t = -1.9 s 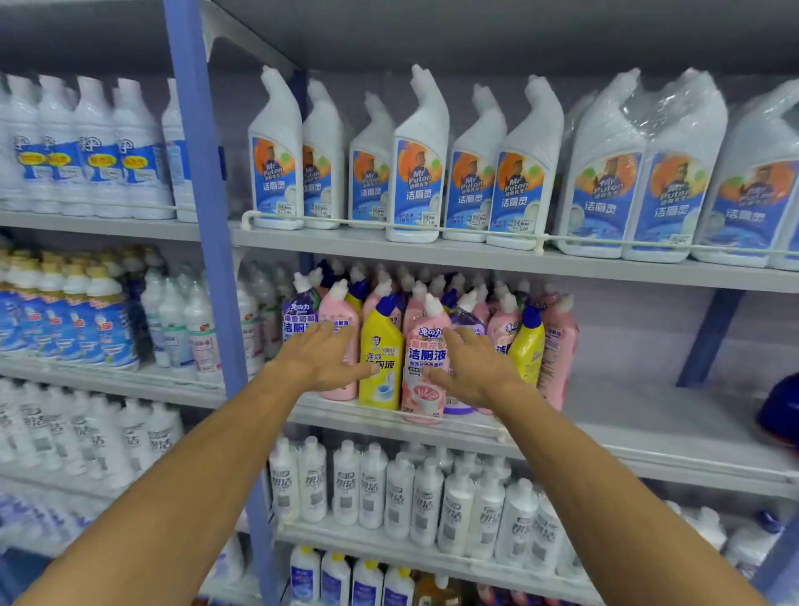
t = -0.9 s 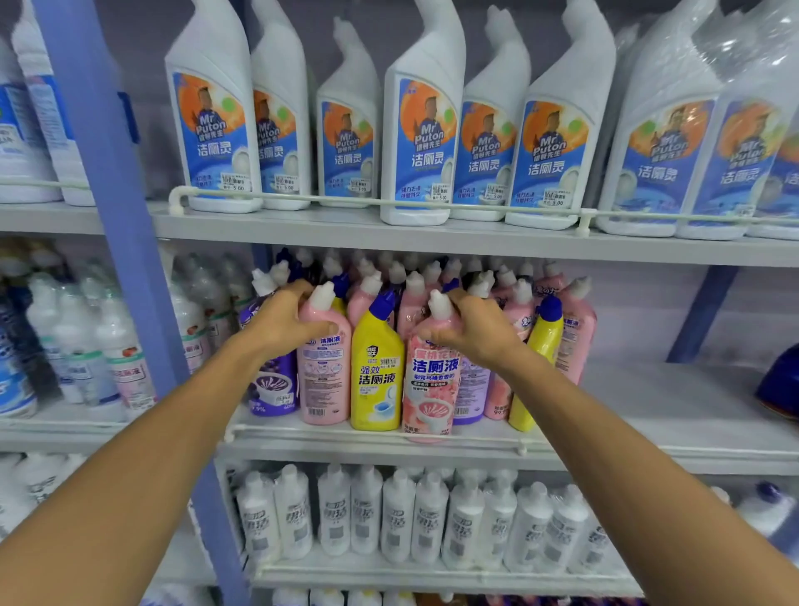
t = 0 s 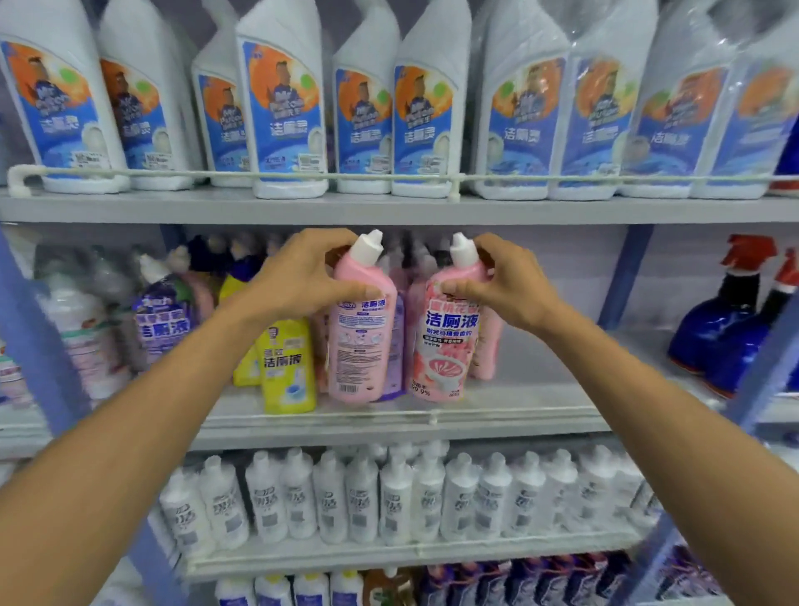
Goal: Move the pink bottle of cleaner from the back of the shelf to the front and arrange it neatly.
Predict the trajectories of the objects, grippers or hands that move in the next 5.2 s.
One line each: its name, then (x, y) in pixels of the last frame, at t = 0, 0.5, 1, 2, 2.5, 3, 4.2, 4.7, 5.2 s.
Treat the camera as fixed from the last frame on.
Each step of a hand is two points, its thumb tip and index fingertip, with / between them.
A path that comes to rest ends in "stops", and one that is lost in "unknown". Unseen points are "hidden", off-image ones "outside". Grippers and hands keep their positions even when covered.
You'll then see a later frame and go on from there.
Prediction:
pink cleaner bottle: (361, 327) (584, 322) (603, 328) (583, 321) (571, 319) (564, 302) (550, 294) stops
pink cleaner bottle: (448, 325) (648, 319) (653, 332) (638, 322) (621, 324) (604, 306) (588, 295) stops
left hand: (388, 296)/(380, 266) (594, 293)/(572, 272) (597, 307)/(589, 286) (589, 329)/(569, 289) (576, 359)/(553, 330) (572, 333)/(545, 316) (550, 321)/(532, 309) (559, 341)/(537, 317) (414, 393)/(389, 361)
right hand: (451, 289)/(474, 267) (637, 283)/(640, 257) (648, 298)/(646, 273) (639, 303)/(636, 288) (608, 349)/(631, 331) (597, 336)/(610, 319) (589, 319)/(595, 304) (604, 325)/(606, 313) (465, 364)/(463, 344)

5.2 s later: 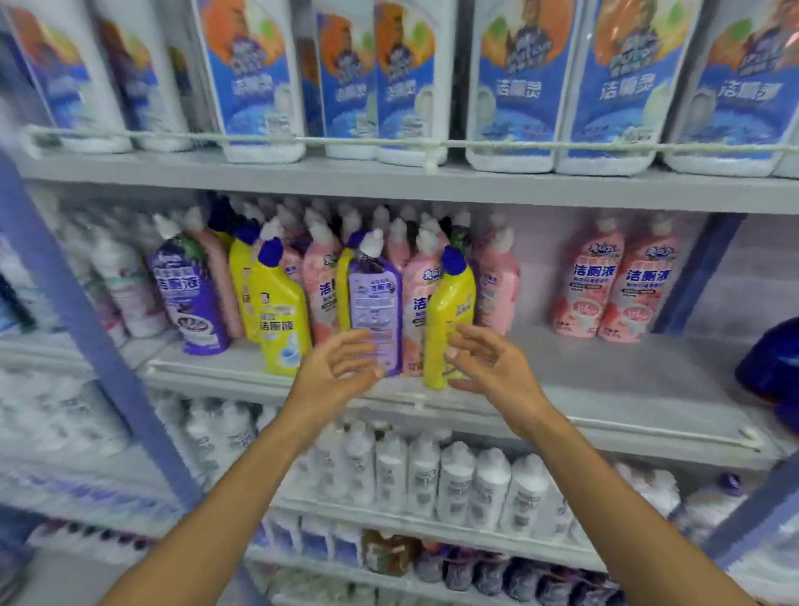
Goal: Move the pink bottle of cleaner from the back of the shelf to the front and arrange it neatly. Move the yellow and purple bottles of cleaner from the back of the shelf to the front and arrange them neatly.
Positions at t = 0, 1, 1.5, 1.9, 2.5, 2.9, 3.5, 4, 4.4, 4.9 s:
yellow cleaner bottle with blue cap: (281, 315) (286, 321) (235, 321) stops
pink cleaner bottle: hidden (286, 287) (286, 287) (280, 298) (268, 304) (257, 283) (481, 318) (593, 324) (591, 321) (597, 319)
pink cleaner bottle: (323, 290) (323, 290) (316, 298) (319, 299) (305, 310) (299, 293) (556, 321) (669, 333) stops
left hand: (377, 378)/(360, 341) (257, 293)/(244, 267) (193, 247)/(173, 222) (279, 247)/(278, 224) (270, 270)/(265, 244) (260, 255)/(256, 221) (497, 287)/(495, 240) (612, 293)/(608, 260) (626, 289)/(601, 265) (629, 323)/(596, 287)
right hand: (440, 355)/(446, 333) (298, 229)/(309, 219) (300, 233)/(313, 225) (312, 229)/(317, 224) (283, 251)/(306, 243) (281, 227)/(302, 225) (572, 242)/(579, 242) (682, 266)/(691, 259) (662, 302)/(694, 278) (660, 319)/(697, 285)

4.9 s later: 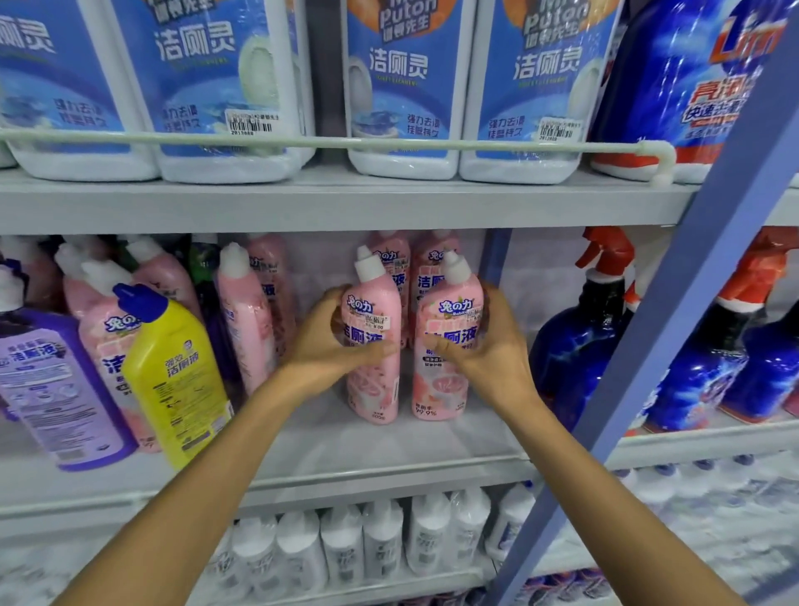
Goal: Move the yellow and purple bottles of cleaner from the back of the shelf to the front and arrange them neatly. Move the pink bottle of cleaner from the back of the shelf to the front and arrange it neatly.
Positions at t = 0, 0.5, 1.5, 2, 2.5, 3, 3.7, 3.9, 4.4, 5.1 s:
pink cleaner bottle: (372, 345) (384, 312) (385, 295) stops
pink cleaner bottle: (447, 345) (442, 312) (444, 301) stops
purple cleaner bottle with white cap: (52, 385) (52, 385) (52, 385) (52, 385) (52, 385) (20, 385) outside outside outside outside
yellow cleaner bottle with blue cap: (175, 379) (175, 379) (175, 379) (175, 379) (175, 379) (180, 384) (67, 411) (29, 400) outside outside
left hand: (396, 349)/(368, 307) (402, 330)/(372, 316) (321, 379)/(300, 333) outside outside outside outside outside outside (64, 381)/(58, 332)
right hand: (429, 340)/(467, 294) (427, 323)/(451, 302) (451, 355)/(470, 329) (3, 455)/(37, 391) outside (114, 319)/(149, 284) outside/(20, 312) outside outside (230, 314)/(268, 280)

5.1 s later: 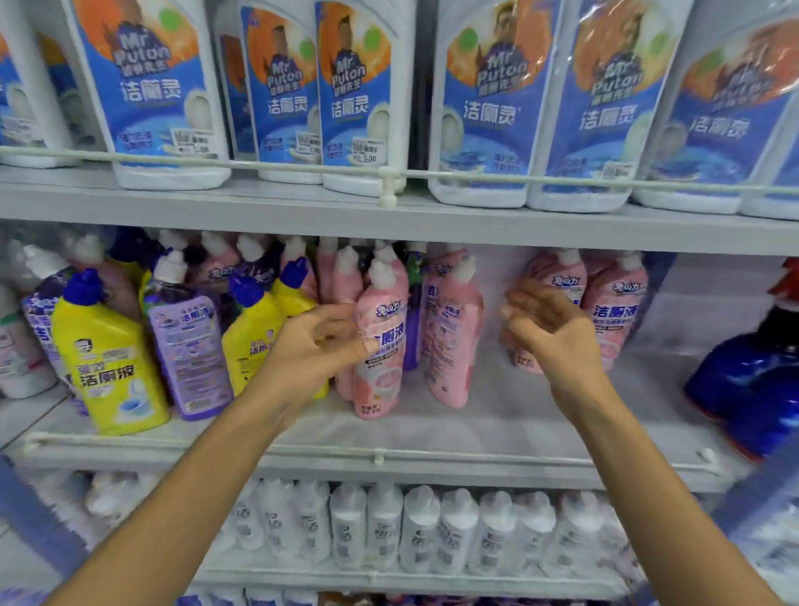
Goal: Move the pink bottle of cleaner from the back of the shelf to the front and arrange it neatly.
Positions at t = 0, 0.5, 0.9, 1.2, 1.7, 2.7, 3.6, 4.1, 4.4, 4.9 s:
pink cleaner bottle: (380, 346) (391, 346) (411, 353) (422, 351) (532, 323) (579, 324) (590, 319) (578, 306) stops
pink cleaner bottle: (453, 335) (459, 339) (464, 360) (475, 358) (558, 355) (614, 331) (617, 325) (626, 319) stops
pink cleaner bottle: (346, 285) (346, 285) (346, 285) (346, 285) (346, 285) (346, 285) (346, 285) (346, 285) (346, 285) (360, 327)
pink cleaner bottle: (437, 277) (437, 277) (437, 277) (437, 277) (437, 277) (437, 277) (437, 277) (437, 277) (437, 277) (451, 306)
left hand: (381, 350)/(365, 314) (396, 334)/(377, 316) (411, 346)/(400, 320) (426, 347)/(419, 321) (528, 335)/(529, 309) (566, 337)/(561, 319) (552, 356)/(540, 321) (441, 356)/(424, 319) (383, 298)/(362, 272) (372, 292)/(348, 273)
right hand: (499, 311)/(514, 286) (453, 329)/(467, 305) (476, 320)/(473, 293) (479, 320)/(486, 304) (565, 358)/(575, 337) (610, 348)/(626, 330) (639, 353)/(645, 336) (537, 334)/(540, 314) (480, 288)/(485, 271) (450, 272)/(462, 265)

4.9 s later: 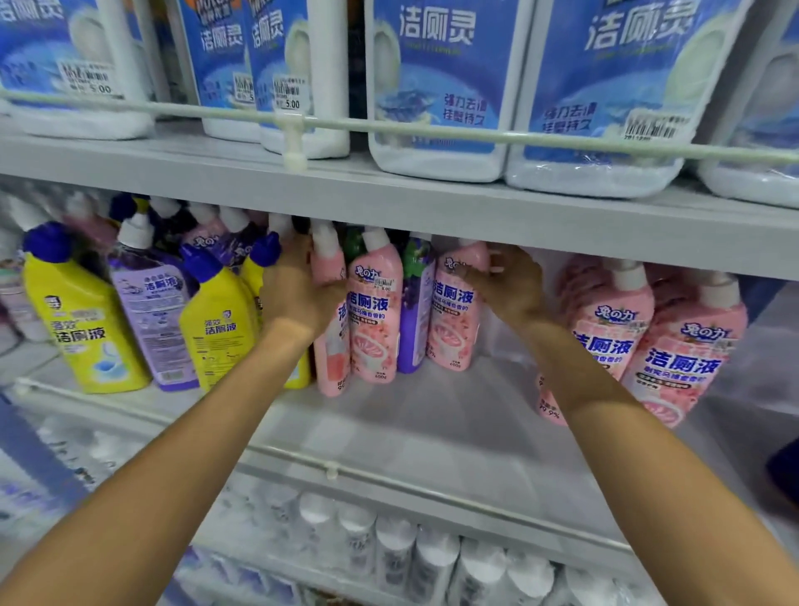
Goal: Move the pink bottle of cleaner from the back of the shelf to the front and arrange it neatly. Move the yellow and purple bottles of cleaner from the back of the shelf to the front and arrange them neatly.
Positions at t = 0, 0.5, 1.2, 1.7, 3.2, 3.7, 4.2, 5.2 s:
yellow cleaner bottle with blue cap: (272, 312) (272, 312) (272, 312) (272, 312) (272, 312) (272, 312) (272, 312) (282, 325)
pink cleaner bottle: (330, 319) (375, 350) (468, 368) (604, 383) (614, 371) (617, 361) stops
pink cleaner bottle: (457, 306) (470, 338) (546, 383) (685, 414) (695, 390) (693, 385) (700, 390) (700, 390)
left hand: (349, 280)/(326, 255) (383, 331)/(390, 277) (457, 393)/(464, 356) (595, 410)/(583, 372) (613, 419)/(593, 378) (554, 434)/(536, 376) (334, 383)/(327, 337) (279, 249)/(294, 240)
right hand: (454, 267)/(475, 259) (483, 308)/(499, 273) (545, 393)/(562, 358) (689, 439)/(715, 398) (698, 419)/(717, 383) (708, 438)/(731, 411) (474, 392)/(493, 363) (377, 259)/(392, 254)

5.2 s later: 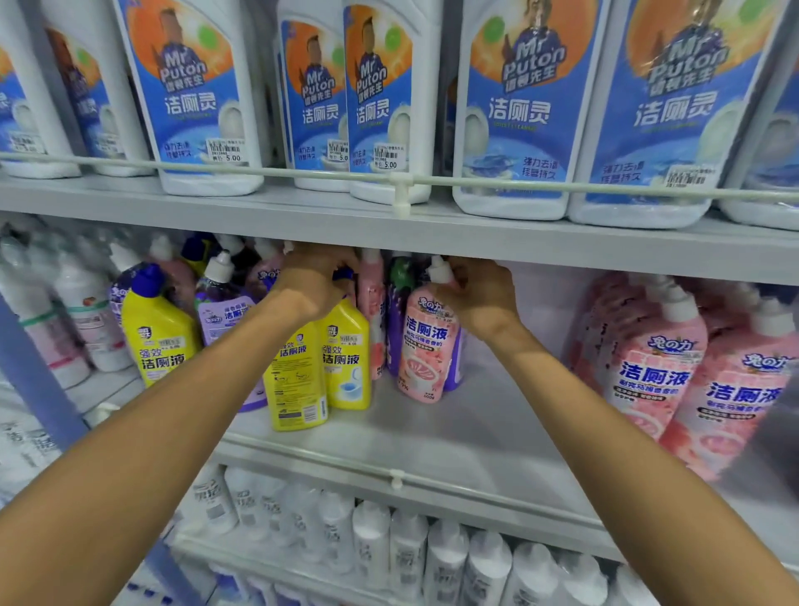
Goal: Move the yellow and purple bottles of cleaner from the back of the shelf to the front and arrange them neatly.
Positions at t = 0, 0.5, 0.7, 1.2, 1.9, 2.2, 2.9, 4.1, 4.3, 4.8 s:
yellow cleaner bottle with blue cap: (345, 347) (416, 344) stops
pink cleaner bottle: (428, 335) (519, 370) (521, 371) (520, 371) (517, 369) (518, 370) (558, 402) (723, 424) (722, 421) (726, 417)
pink cleaner bottle: (343, 289) (343, 289) (343, 289) (345, 322) (369, 366) (373, 366) (483, 387) (640, 408) (641, 404) (647, 401)
left hand: (342, 279)/(353, 271) (434, 278)/(427, 265) (394, 258)/(389, 262) (349, 259)/(348, 255) (388, 340)/(372, 305) (383, 359)/(375, 338) (490, 420)/(485, 386) (656, 439)/(626, 395) (658, 438)/(627, 394) (656, 447)/(619, 395)
right hand: (429, 285)/(441, 281) (526, 309)/(538, 294) (529, 309)/(542, 293) (531, 313)/(541, 295) (512, 337)/(533, 324) (508, 370)/(532, 352) (568, 432)/(590, 400) (744, 460)/(776, 412) (740, 464)/(775, 413) (770, 470)/(787, 426)

